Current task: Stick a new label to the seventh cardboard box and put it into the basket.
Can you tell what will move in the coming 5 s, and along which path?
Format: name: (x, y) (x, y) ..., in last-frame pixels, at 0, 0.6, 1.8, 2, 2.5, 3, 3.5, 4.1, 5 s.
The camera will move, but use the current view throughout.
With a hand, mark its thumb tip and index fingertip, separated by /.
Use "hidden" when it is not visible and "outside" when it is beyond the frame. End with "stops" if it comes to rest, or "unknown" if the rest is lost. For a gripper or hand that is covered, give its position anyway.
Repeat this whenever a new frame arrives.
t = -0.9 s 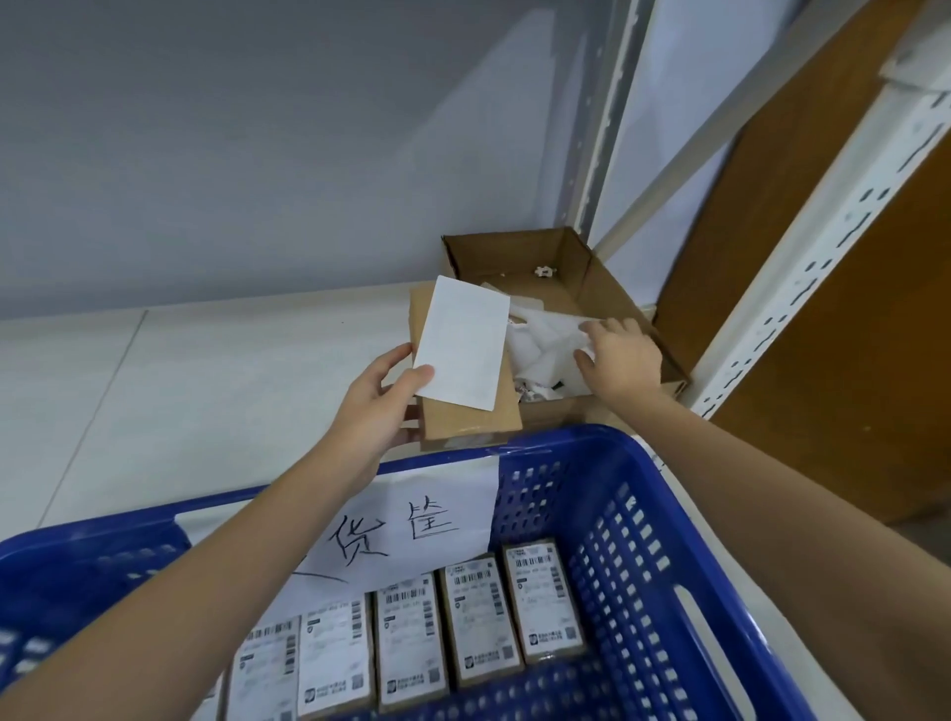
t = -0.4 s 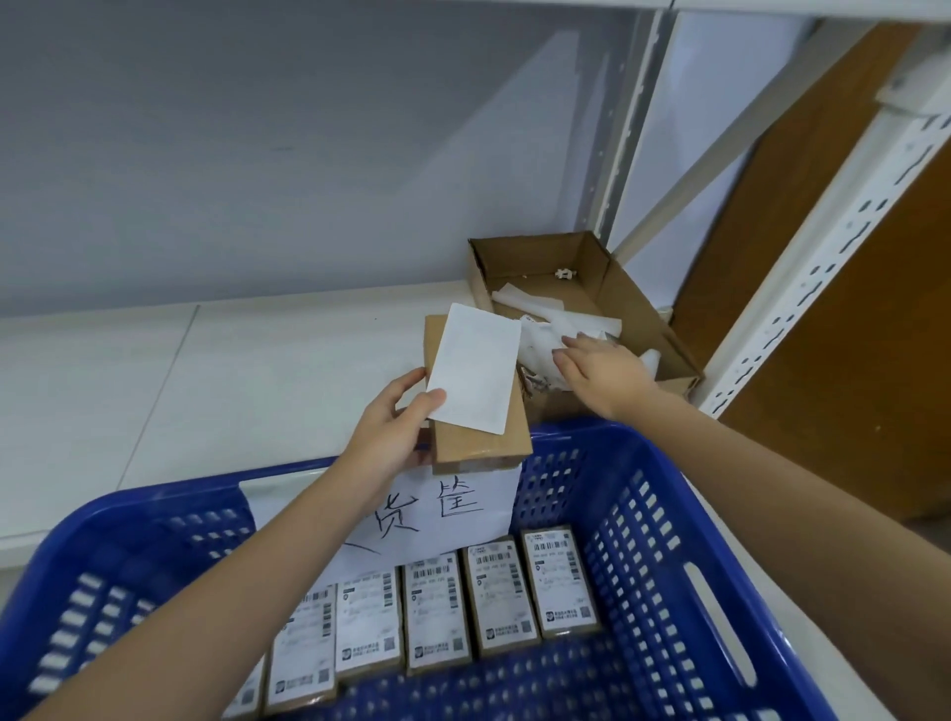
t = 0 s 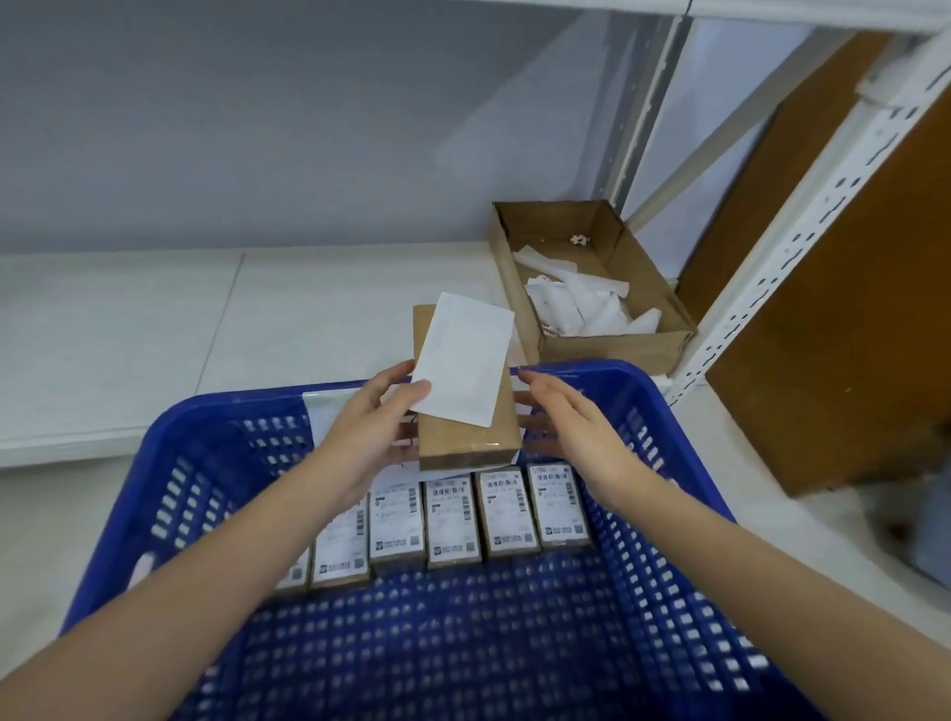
small brown cardboard box: (465, 389) (429, 530) (439, 485) (445, 507) (463, 503) (464, 506) (418, 536) (403, 536) (394, 542)
white shipping label: (462, 358) (412, 486) (410, 470) (429, 503) (397, 497) (358, 527) (415, 533) (406, 534) (397, 542)
left hand: (427, 381)/(423, 359) (371, 524)/(390, 497) (395, 551)/(356, 450) (376, 466)/(362, 445) (361, 509)/(366, 508) (310, 521)/(335, 518) (382, 516)/(393, 526) (376, 507)/(379, 519) (382, 495)/(335, 512)
right hand: (530, 381)/(512, 370) (459, 517)/(468, 482) (433, 462)/(426, 461) (451, 495)/(443, 500) (484, 496)/(459, 479) (489, 523)/(469, 509) (479, 516)/(452, 495) (427, 585)/(445, 500) (410, 622)/(416, 529)

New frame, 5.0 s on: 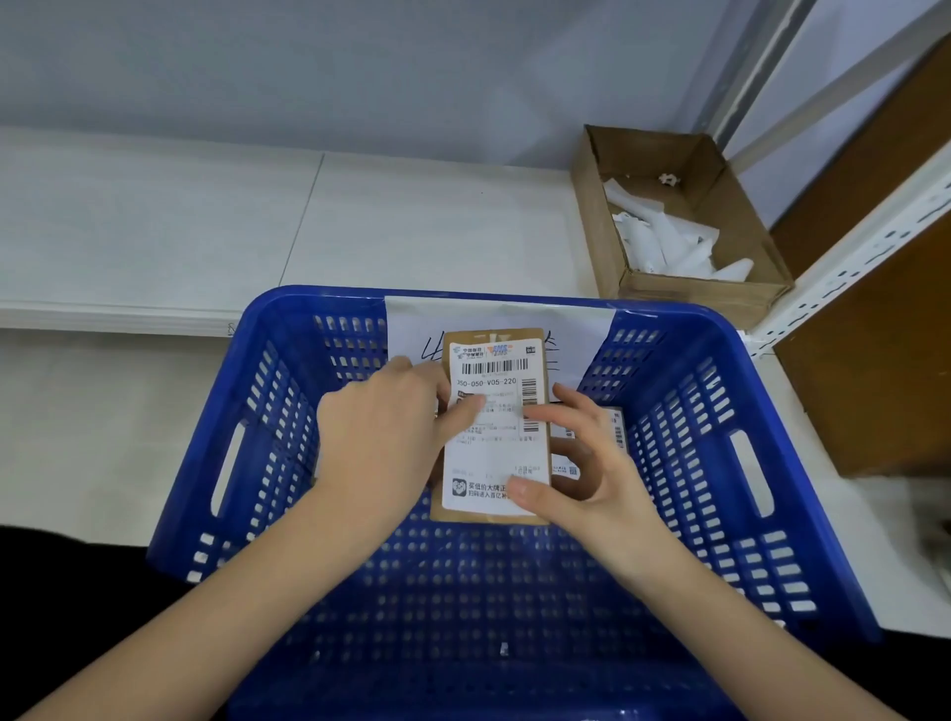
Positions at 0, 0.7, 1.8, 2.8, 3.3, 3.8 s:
small brown cardboard box: (492, 427) (496, 433) (540, 427) (390, 481) (337, 552) (324, 567)
white shipping label: (495, 427) (497, 432) (540, 430) (386, 481) (337, 552) (324, 567)
left hand: (480, 385)/(434, 395) (536, 415)/(533, 340) (510, 468)/(498, 365) (431, 495)/(352, 449) (373, 565)/(294, 534) (362, 585)/(297, 557)
right hand: (509, 493)/(517, 416) (509, 500)/(540, 390) (582, 368)/(588, 348) (395, 538)/(429, 444) (344, 593)/(371, 548) (339, 612)/(361, 578)

